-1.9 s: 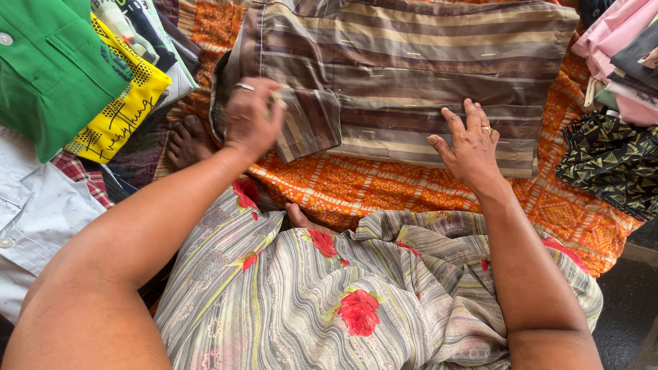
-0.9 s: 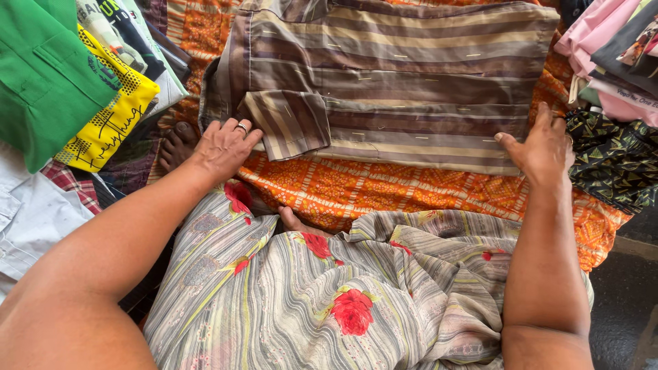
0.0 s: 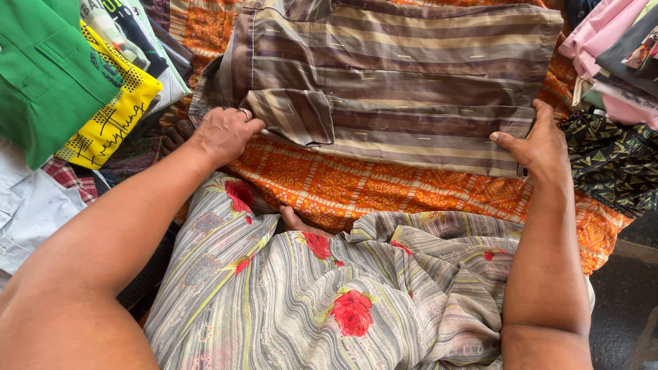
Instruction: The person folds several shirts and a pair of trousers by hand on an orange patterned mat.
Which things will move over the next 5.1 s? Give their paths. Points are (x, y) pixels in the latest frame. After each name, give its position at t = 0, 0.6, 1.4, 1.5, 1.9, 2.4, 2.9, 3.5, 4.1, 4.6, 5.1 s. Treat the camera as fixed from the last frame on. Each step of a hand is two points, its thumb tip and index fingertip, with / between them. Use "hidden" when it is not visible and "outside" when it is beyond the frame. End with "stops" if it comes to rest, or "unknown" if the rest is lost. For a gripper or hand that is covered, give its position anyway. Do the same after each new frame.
brown striped shirt: (378, 88) (378, 88) (376, 131) (374, 129) (374, 129) (380, 130) (376, 127) (377, 127) (381, 125) stops
left hand: (248, 131)/(258, 126) (253, 137)/(271, 128) (276, 185)/(284, 164) (283, 175)/(288, 157) (283, 132)/(280, 117) (295, 97)/(316, 73) (283, 100)/(309, 72) stops
right hand: (492, 139)/(542, 101) (502, 141)/(541, 99) (511, 141)/(537, 113) (486, 142)/(498, 122) (486, 130)/(499, 117) (508, 122)/(537, 105) (480, 120)/(473, 107) (498, 118)/(508, 103) (530, 128)/(536, 121) (531, 150)/(542, 127) (516, 158)/(538, 116)

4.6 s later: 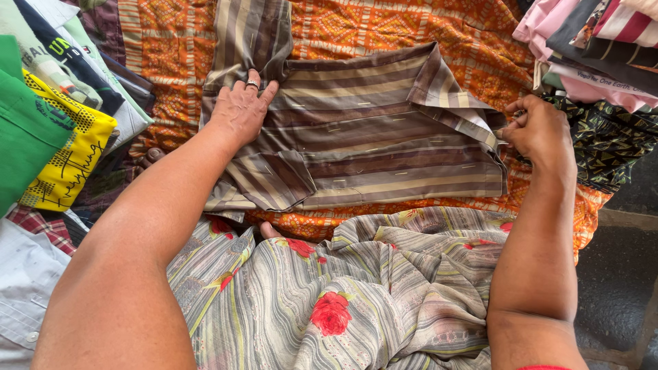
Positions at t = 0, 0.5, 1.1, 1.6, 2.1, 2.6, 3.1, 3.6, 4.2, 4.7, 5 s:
brown striped shirt: (350, 129) (351, 128) (350, 129) (350, 127) (351, 129) (351, 129) (353, 135) (354, 130) (346, 130) (341, 137) (347, 159)
left hand: (251, 112)/(273, 81) (251, 113)/(274, 82) (254, 111)/(275, 81) (250, 114)/(273, 82) (253, 133)/(271, 113) (246, 100)/(253, 81) (246, 66)/(209, 31) (254, 57)/(241, 49) (261, 48)/(259, 34) (208, 134)/(216, 128) (226, 195)/(241, 182)
right hand: (502, 136)/(510, 112) (486, 146)/(504, 102) (460, 124)/(456, 107) (470, 100)/(499, 64) (420, 141)/(423, 101) (431, 133)/(441, 94) (458, 100)/(495, 63) (470, 92)/(512, 61) (469, 88)/(474, 79) (527, 79)/(503, 83) (479, 117)/(478, 120)

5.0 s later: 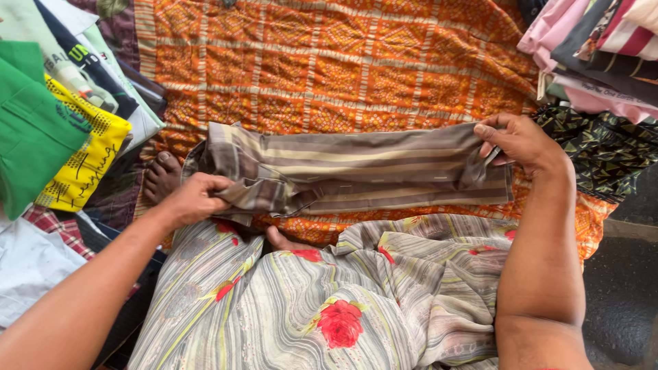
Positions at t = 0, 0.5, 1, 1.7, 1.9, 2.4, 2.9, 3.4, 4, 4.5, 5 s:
brown striped shirt: (347, 170) (348, 169) (345, 170) (347, 169) (347, 169) (347, 166) (348, 163) (343, 144) (358, 138) stops
left hand: (228, 204)/(242, 192) (241, 220)/(252, 214) (256, 229)/(265, 202) (216, 129)/(193, 116) (225, 133)/(211, 125) (212, 132)/(201, 127) (211, 134)/(204, 131) (242, 129)/(238, 109) (279, 157)/(278, 130) (272, 178)/(273, 137) (242, 165)/(263, 150)
right hand: (479, 129)/(478, 133) (481, 137)/(482, 115) (505, 125)/(520, 117) (488, 131)/(511, 109) (487, 129)/(506, 107) (493, 124)/(501, 114) (497, 116)/(506, 109) (474, 96)/(484, 85) (460, 127)/(482, 91) (450, 134)/(463, 99) (453, 132)/(464, 97)

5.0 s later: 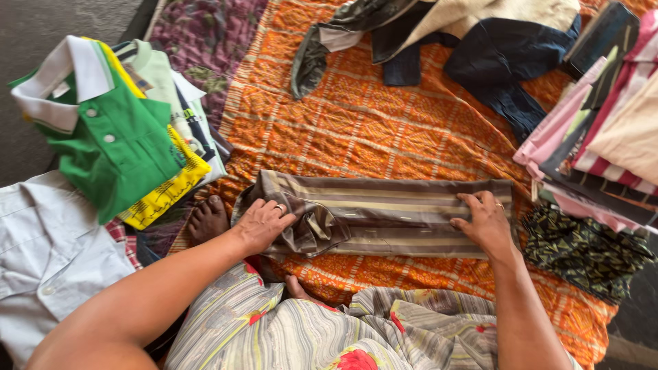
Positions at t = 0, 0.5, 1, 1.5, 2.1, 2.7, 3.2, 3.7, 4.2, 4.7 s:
brown striped shirt: (375, 216) (375, 216) (371, 213) (372, 216) (372, 215) (380, 211) (391, 207) (390, 208) (388, 208) (385, 205)
left hand: (270, 229)/(290, 218) (275, 234)/(285, 233) (297, 207)/(298, 202) (316, 188)/(300, 184) (301, 198)/(306, 196) (300, 213)/(312, 206) (302, 199)/(305, 184) (281, 221)/(280, 187) (276, 206)/(277, 187) (279, 192)/(284, 184)
right hand: (453, 223)/(461, 195) (450, 222)/(458, 193) (445, 219)/(455, 191) (440, 218)/(447, 190) (437, 215)/(444, 189) (333, 240)/(339, 193) (334, 226)/(336, 188) (333, 216)/(342, 179) (337, 214)/(334, 187) (336, 219)/(334, 183)

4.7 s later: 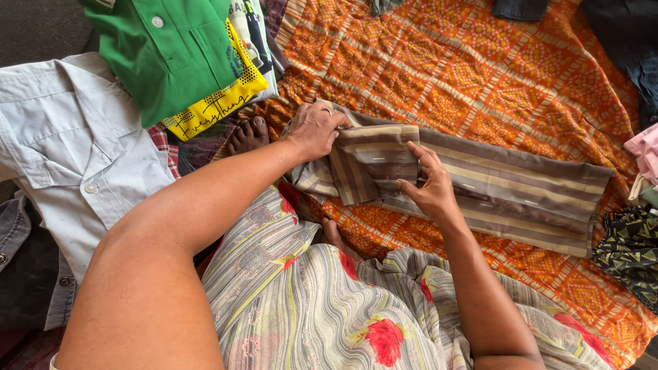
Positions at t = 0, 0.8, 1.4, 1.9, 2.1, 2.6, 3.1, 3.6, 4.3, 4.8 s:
brown striped shirt: (450, 180) (448, 180) (438, 187) (438, 187) (438, 187) (428, 188) (428, 189) (394, 186) (341, 158) (338, 159)
left hand: (338, 134)/(346, 127) (324, 115)/(327, 107) (328, 170)/(340, 137) (343, 193)/(357, 158) (347, 204)/(362, 171) (344, 206)/(359, 173) (370, 210)/(382, 181) (453, 241)/(449, 210) (286, 149)/(291, 131) (280, 148)/(264, 127)
right hand: (397, 183)/(407, 142) (401, 176)/(414, 147) (459, 165)/(485, 142) (523, 218)/(553, 188) (521, 223)/(556, 201) (553, 217)/(610, 214) (552, 222)/(575, 224) (447, 243)/(453, 220) (451, 224)/(460, 190) (401, 225)/(407, 187)

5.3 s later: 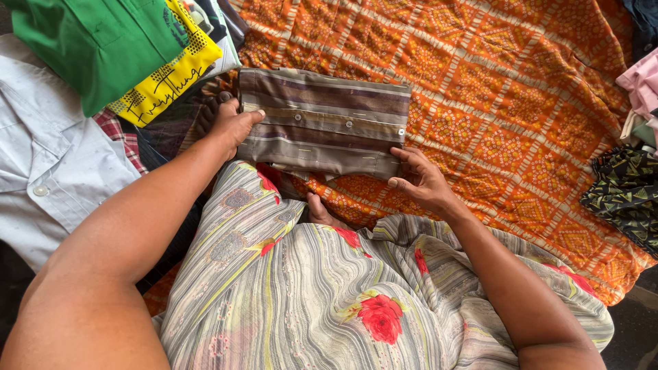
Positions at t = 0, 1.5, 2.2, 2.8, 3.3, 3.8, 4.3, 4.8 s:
brown striped shirt: (323, 121) (424, 153) (424, 153) (425, 156) (424, 160) (426, 112) (415, 118) (413, 115)
left hand: (263, 114)/(259, 105) (348, 181)/(361, 116) (372, 135)/(370, 92) (374, 130)/(373, 110) (381, 140)/(380, 130) (348, 165)/(365, 142) (349, 154)/(364, 137) (353, 150)/(362, 142)
right hand: (389, 182)/(390, 150) (441, 171)/(470, 121) (492, 145)/(526, 113) (491, 161)/(490, 145) (490, 166)/(488, 148) (492, 176)/(492, 156) (450, 173)/(463, 135) (441, 186)/(460, 125)

